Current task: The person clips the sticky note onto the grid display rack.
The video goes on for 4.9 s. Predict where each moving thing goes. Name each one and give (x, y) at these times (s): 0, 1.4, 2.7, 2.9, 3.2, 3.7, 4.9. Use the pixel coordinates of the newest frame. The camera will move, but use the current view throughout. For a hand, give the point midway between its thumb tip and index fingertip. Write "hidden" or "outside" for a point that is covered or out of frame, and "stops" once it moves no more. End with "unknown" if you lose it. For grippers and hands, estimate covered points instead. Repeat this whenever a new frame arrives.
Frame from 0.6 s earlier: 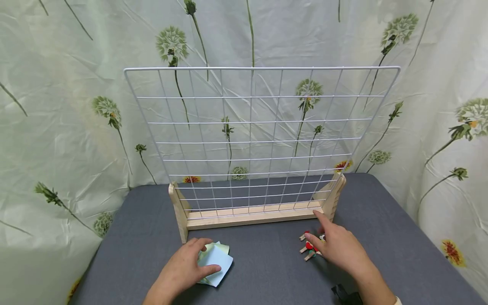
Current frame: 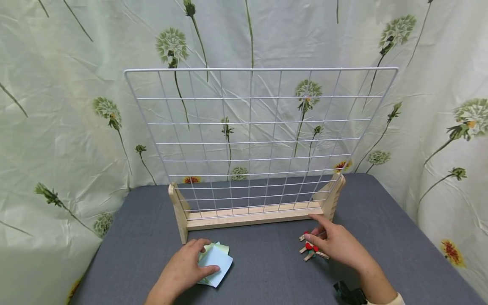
blue sticky note: (217, 265) (217, 266) (218, 252) (217, 249) (213, 240) (206, 231) (198, 224)
left hand: (212, 260) (207, 263) (207, 259) (207, 256) (205, 248) (198, 241) (193, 231)
right hand: (305, 228) (304, 230) (304, 240) (304, 244) (304, 252) (303, 259) (298, 259)

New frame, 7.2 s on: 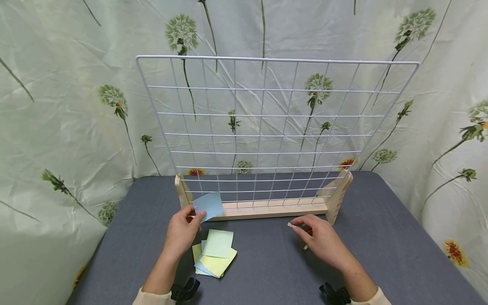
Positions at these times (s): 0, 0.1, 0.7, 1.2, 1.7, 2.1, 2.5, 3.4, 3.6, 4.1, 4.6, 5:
small wooden clothespin: (292, 225) (291, 224) (279, 211) (266, 210) (250, 208) (240, 202) (228, 196) (220, 193) (219, 193) (216, 193) (211, 192) (211, 191)
left hand: (201, 216) (200, 215) (199, 210) stops
right hand: (290, 229) (288, 227) (277, 215) (263, 214) (249, 210) (240, 202) (227, 196) (219, 195) (218, 195) (213, 194) (209, 195) (209, 194)

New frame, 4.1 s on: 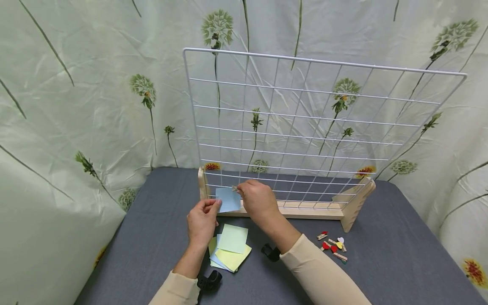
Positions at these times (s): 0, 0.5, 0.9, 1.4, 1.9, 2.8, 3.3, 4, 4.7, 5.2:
left hand: (216, 202) (216, 202) (216, 201) (217, 201) (217, 201) (214, 200) (221, 203) (238, 225) (234, 234) (232, 236)
right hand: (235, 190) (231, 190) (231, 189) (229, 191) (229, 188) (235, 191) (250, 203) (274, 222) (313, 248) (331, 258)

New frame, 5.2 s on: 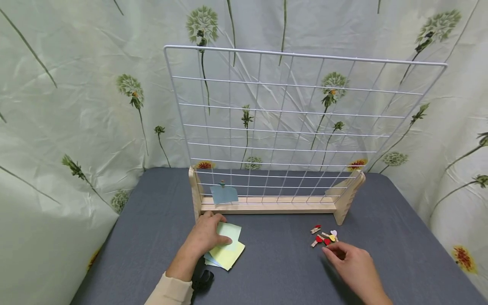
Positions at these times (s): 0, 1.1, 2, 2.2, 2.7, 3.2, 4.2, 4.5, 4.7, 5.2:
light green sticky note: (228, 236) (228, 231) (232, 229) (232, 228) (234, 225) (236, 225) (240, 220) (241, 218) (242, 216) (245, 213)
small wooden clothespin: (332, 250) (332, 250) (332, 248) (332, 248) (331, 245) (331, 244) (331, 237) (330, 229) (329, 226) (326, 217)
left hand: (226, 234) (227, 229) (229, 225) (229, 223) (232, 219) (234, 218) (235, 216) (235, 218) (236, 217) (235, 212)
right hand: (324, 252) (340, 255) (332, 255) (333, 253) (330, 251) (333, 251) (334, 241) (331, 234) (331, 230) (328, 221)

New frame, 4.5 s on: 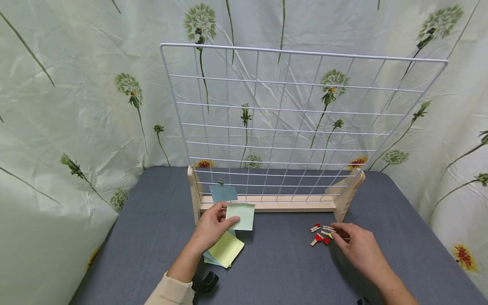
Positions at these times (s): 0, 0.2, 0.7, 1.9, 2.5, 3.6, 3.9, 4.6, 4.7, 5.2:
light green sticky note: (240, 217) (241, 215) (245, 212) (252, 211) (258, 209) (258, 200) stops
small wooden clothespin: (329, 228) (328, 225) (325, 216) (311, 206) (300, 204) (294, 198) (287, 194) (269, 189) (268, 189) (262, 186)
left hand: (235, 217) (235, 216) (234, 211) (241, 209) (244, 207) (245, 199) stops
right hand: (331, 233) (330, 229) (327, 220) (312, 208) (303, 204) (298, 199) (289, 196) (271, 191) (269, 190) (262, 187)

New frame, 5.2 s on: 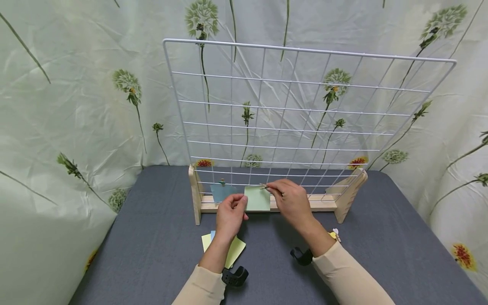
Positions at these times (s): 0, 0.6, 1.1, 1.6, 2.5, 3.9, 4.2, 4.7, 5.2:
left hand: (244, 198) (244, 197) (244, 198) (244, 198) (244, 198) (243, 201) (246, 203) (248, 207) (247, 218)
right hand: (265, 187) (262, 186) (260, 186) (259, 186) (257, 185) (287, 188) (297, 194) (312, 204) (327, 215)

